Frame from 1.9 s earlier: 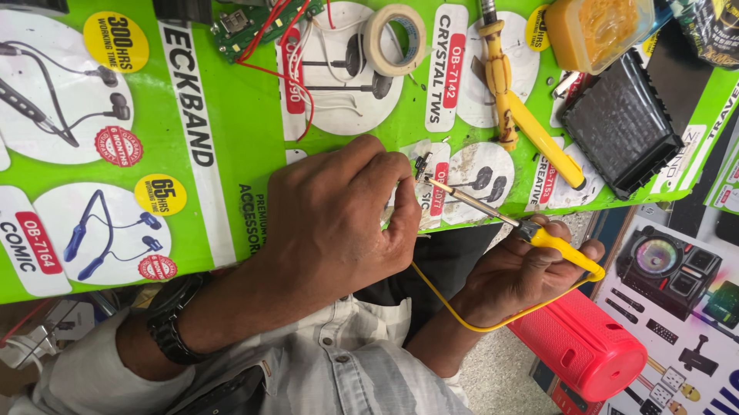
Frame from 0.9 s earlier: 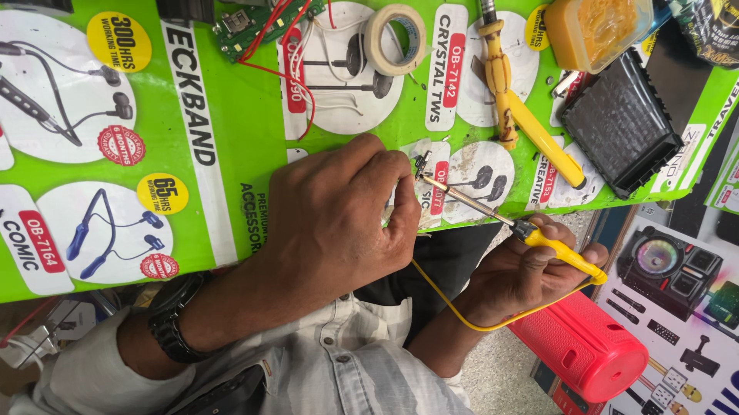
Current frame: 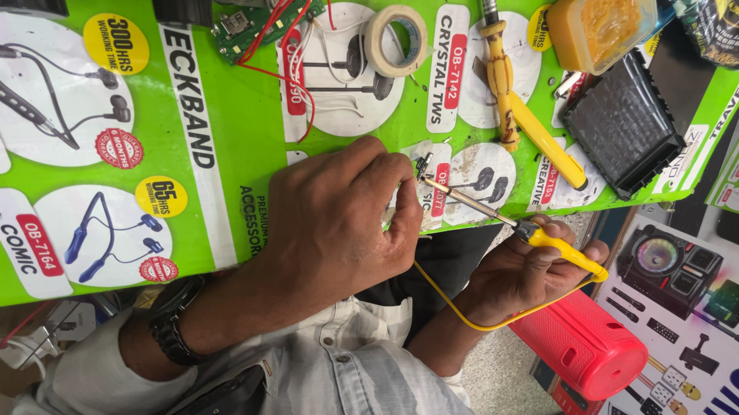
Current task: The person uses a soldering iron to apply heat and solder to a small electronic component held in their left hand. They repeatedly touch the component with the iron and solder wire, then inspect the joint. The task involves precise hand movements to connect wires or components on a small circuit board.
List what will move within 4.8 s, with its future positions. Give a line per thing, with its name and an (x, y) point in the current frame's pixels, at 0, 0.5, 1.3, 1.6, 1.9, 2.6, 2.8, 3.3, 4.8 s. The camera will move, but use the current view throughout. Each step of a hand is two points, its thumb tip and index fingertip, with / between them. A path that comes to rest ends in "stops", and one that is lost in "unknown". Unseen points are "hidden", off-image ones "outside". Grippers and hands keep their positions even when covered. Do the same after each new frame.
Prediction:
yellow soldering iron with cord: (531, 233) (531, 233) (534, 233) (535, 233) (539, 234) (535, 231) (538, 232) (533, 233) (549, 235)
right hand: (555, 251)/(591, 247) (557, 251)/(592, 248) (562, 253)/(593, 249) (562, 255)/(594, 248) (567, 257)/(597, 246) (563, 252)/(595, 247) (564, 254)/(596, 246) (559, 254)/(594, 248) (585, 257)/(602, 242)

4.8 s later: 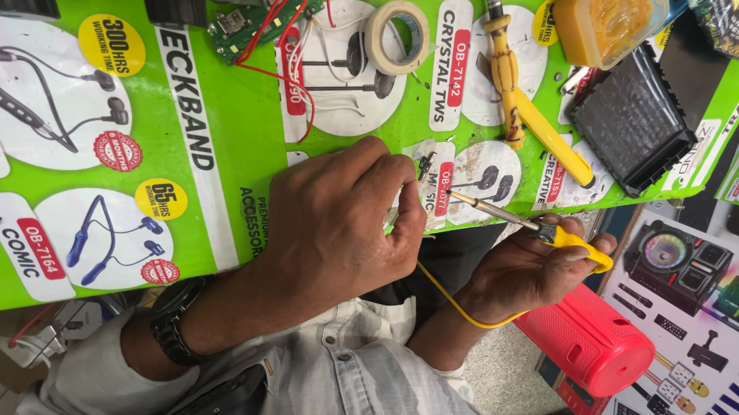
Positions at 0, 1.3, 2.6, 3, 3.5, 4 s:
yellow soldering iron with cord: (552, 234) (537, 232) (544, 227) (574, 233) (580, 240) (549, 229)
right hand: (588, 256)/(606, 241) (567, 252)/(599, 250) (573, 237)/(617, 244) (609, 252)/(623, 233) (623, 255)/(617, 235) (588, 252)/(620, 242)

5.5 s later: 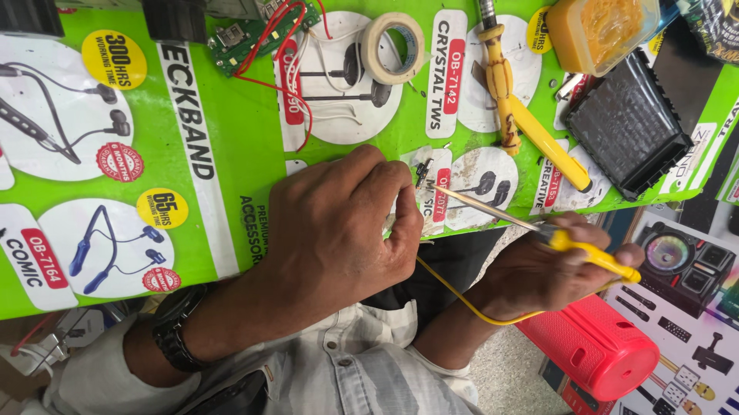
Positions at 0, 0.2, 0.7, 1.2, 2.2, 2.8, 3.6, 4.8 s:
yellow soldering iron with cord: (551, 235) (600, 245) (586, 244) (584, 243) (584, 249) (580, 248) (577, 249) (574, 248)
left hand: (404, 187)/(391, 197) (404, 187)/(392, 194) (406, 187)/(396, 192) (408, 185)/(409, 163) (402, 201)/(407, 185) (406, 182)/(405, 168) (412, 207)/(411, 195) (401, 183)/(397, 171)
right hand: (588, 254)/(621, 247) (630, 258)/(624, 241) (615, 255)/(619, 240) (615, 254)/(619, 241) (625, 258)/(623, 246) (617, 257)/(624, 242) (612, 259)/(618, 245) (607, 258)/(622, 242)

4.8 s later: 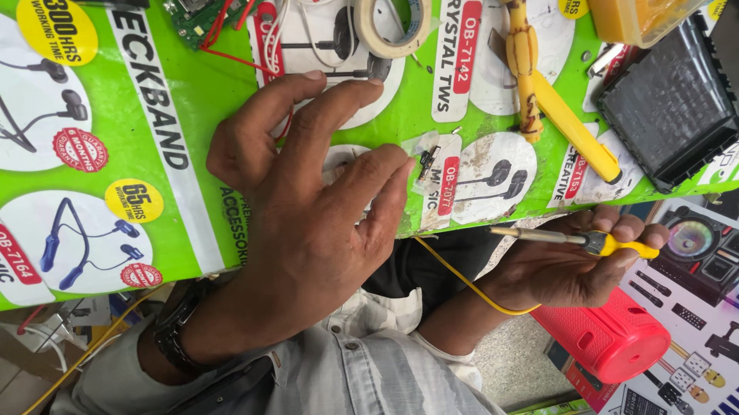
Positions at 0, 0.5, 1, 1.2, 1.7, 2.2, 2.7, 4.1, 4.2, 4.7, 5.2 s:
yellow soldering iron with cord: (596, 242) (578, 238) (576, 237) (582, 240) (581, 240) (577, 239) (578, 242) (569, 235) (563, 235) stops
left hand: (399, 175)/(393, 162) (397, 175)/(384, 165) (403, 172)/(387, 163) (411, 184)/(401, 170) (401, 189)/(398, 169) (407, 183)/(400, 169) (409, 184)/(405, 166) (383, 192)/(398, 149) stops
right hand: (634, 256)/(653, 237) (617, 257)/(660, 247) (613, 253)/(660, 243) (619, 258)/(660, 245) (617, 256)/(656, 248) (612, 256)/(651, 247) (613, 262)/(648, 250) (604, 251)/(648, 248) (601, 248)/(647, 247) (601, 249)/(648, 247) (593, 250)/(642, 252)

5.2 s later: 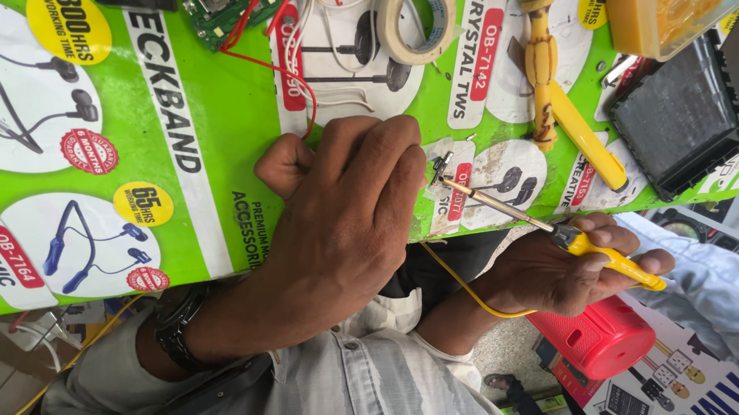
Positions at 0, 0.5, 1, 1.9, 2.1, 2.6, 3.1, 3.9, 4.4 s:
yellow soldering iron with cord: (568, 239) (574, 242) (570, 238) (571, 244) (568, 243) (569, 236) (569, 238) (583, 238) (602, 243)
right hand: (603, 252)/(652, 254) (616, 255)/(653, 255) (610, 253)/(648, 255) (608, 260)/(653, 273) (603, 259)/(651, 270) (607, 249)/(648, 258) (604, 252)/(651, 260) (620, 255)/(660, 255) (646, 262)/(672, 246)

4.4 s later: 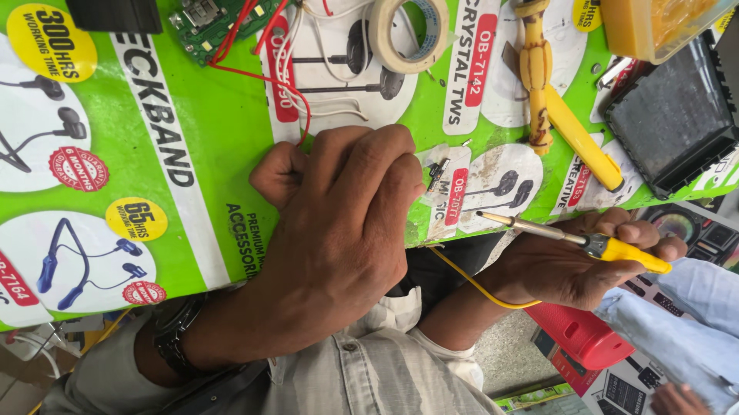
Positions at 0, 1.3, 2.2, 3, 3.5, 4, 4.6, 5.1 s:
yellow soldering iron with cord: (598, 246) (607, 237) (611, 239) (613, 239) (606, 247) (627, 292) hidden hidden
left hand: (401, 192)/(410, 164) (415, 226)/(419, 187) (416, 212)/(415, 212) (395, 241)/(381, 214) (428, 223)/(420, 221) (301, 300)/(269, 302) outside outside
right hand: (642, 265)/(668, 248) (652, 263)/(672, 245) (655, 271)/(685, 247) (659, 271)/(671, 246) (647, 284)/(672, 266) (662, 343)/(707, 336) unknown

